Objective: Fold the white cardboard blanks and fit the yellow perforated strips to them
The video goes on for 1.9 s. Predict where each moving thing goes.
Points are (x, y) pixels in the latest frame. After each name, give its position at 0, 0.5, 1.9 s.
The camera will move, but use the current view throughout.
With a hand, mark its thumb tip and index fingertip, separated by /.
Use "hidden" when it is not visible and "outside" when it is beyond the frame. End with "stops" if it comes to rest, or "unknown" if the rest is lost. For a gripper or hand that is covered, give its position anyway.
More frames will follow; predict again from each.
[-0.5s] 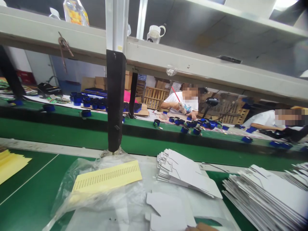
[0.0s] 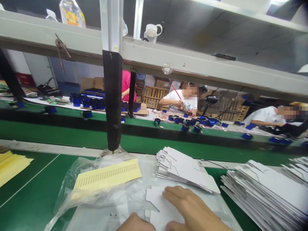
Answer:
yellow sticker backing sheet: hidden (183, 208) (189, 229)
white cardboard blank: (166, 207) (160, 199) (165, 208)
right hand: (172, 230)/(164, 202) (165, 216)/(157, 194) (157, 194)/(157, 203)

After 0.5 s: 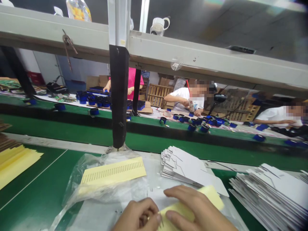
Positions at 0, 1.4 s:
yellow sticker backing sheet: (188, 209) (193, 230)
white cardboard blank: (164, 198) (169, 207)
right hand: (169, 215)/(161, 193) (161, 193)/(160, 201)

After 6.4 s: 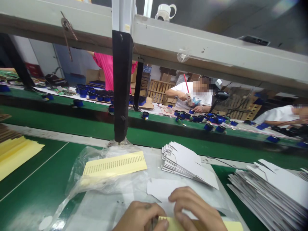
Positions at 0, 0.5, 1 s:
yellow sticker backing sheet: (197, 225) (190, 225) (190, 225)
white cardboard blank: (167, 192) (167, 199) (167, 199)
left hand: (163, 219)/(162, 226) (159, 217)/(155, 222) (156, 219)/(153, 221)
right hand: (178, 207)/(176, 216) (159, 182)/(160, 190) (157, 184)/(159, 191)

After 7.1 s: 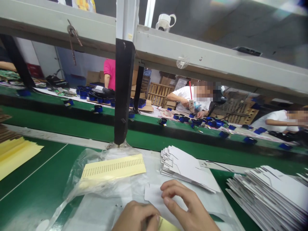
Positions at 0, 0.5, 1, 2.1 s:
yellow sticker backing sheet: (168, 226) (161, 221) (168, 229) (168, 229)
left hand: (158, 218)/outside (156, 214)/(155, 229) (150, 221)/(151, 227) (149, 221)/(149, 227)

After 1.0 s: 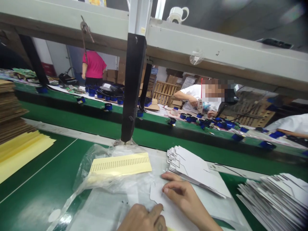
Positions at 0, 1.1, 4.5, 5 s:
yellow sticker backing sheet: (169, 229) (169, 229) outside outside
left hand: (156, 221)/(156, 228) (154, 221)/(155, 227) (165, 218)/outside unknown

